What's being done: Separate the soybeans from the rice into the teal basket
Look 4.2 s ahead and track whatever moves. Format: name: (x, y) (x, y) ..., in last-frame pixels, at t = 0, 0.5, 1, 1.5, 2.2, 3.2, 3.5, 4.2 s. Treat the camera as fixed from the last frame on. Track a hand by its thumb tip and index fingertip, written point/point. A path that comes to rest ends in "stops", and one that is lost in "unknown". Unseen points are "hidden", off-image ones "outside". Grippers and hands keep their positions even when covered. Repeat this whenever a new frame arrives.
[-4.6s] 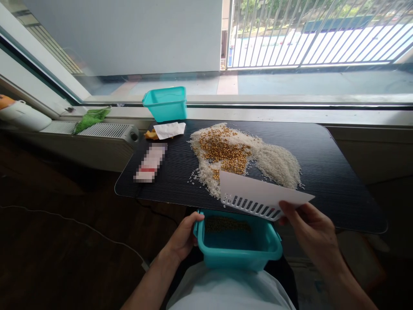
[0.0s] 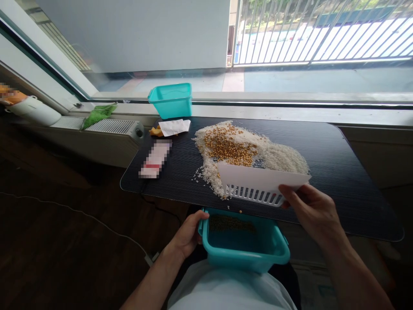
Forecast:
white slotted plastic scraper: (259, 183) (255, 186) (249, 189) (253, 192) (249, 201) (301, 173) (278, 171) (269, 178)
teal plastic basket: hidden hidden (244, 240) (233, 237) (242, 242) (243, 241) (244, 240) (252, 245)
right hand: (278, 185)/(277, 187) (270, 188)/(275, 192) (266, 190)/(269, 194) (273, 193)/(275, 194) (268, 210)/(268, 212) (315, 185)/(315, 187) (289, 184)/(292, 185) (284, 193)/(285, 193)

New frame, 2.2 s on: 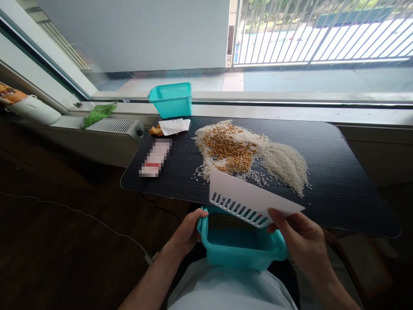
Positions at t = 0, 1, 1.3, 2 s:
white slotted plastic scraper: (248, 199) (299, 170) (277, 169) (268, 176)
teal plastic basket: (242, 239) (243, 238) (244, 238) (252, 242)
right hand: (267, 207)/(267, 209) (313, 182)/(313, 185) (288, 181)/(291, 183) (283, 190)/(284, 191)

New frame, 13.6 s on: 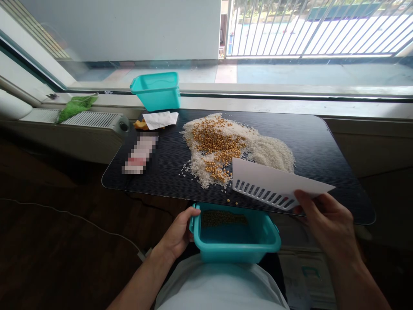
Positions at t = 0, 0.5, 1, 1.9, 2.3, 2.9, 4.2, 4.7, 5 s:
white slotted plastic scraper: (274, 184) (257, 185) (277, 168) (262, 176) (264, 177) (252, 173) (248, 178) stops
right hand: (291, 190)/(292, 190) (277, 189)/(277, 190) (291, 176)/(293, 180) (278, 182)/(279, 184) (281, 182)/(283, 184) (267, 177)/(269, 180) (266, 181)/(267, 186) stops

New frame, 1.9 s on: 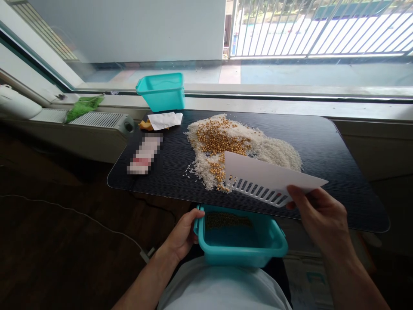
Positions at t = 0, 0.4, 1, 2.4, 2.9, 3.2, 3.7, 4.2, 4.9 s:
white slotted plastic scraper: (268, 179) (270, 180) (257, 175) (253, 181) (253, 182) (252, 183) (246, 185) (250, 188) (250, 189)
teal plastic basket: (240, 236) (239, 236) (234, 233) stops
left hand: (205, 212)/(200, 218) (205, 212)/(201, 216) (200, 211)/(195, 218) (201, 211)/(191, 219) stops
right hand: (285, 185)/(285, 188) (288, 186)/(290, 187) (273, 181)/(275, 183) (273, 184)/(273, 190) (272, 186)/(273, 191) (271, 187)/(272, 193) (264, 186)/(265, 191) (269, 190)/(269, 193) (270, 189)/(269, 191)

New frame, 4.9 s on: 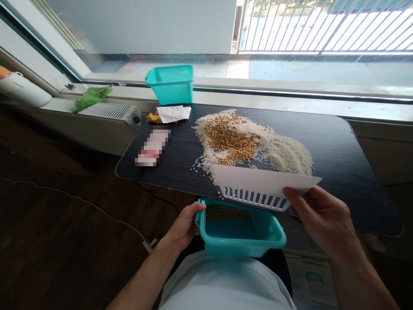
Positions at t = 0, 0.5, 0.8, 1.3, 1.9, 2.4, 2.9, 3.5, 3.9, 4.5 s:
white slotted plastic scraper: (261, 186) (245, 180) (257, 183) (249, 181) (237, 175) (284, 180) (277, 179) (278, 181) (274, 183) (267, 182)
right hand: (282, 187)/(280, 189) (265, 183)/(266, 187) (278, 186)/(277, 188) (269, 183)/(270, 188) (257, 178)/(260, 185) (300, 186)/(302, 193) (297, 182)/(297, 188) (298, 186)/(298, 187) (295, 186)/(293, 188) (287, 184)/(287, 187)

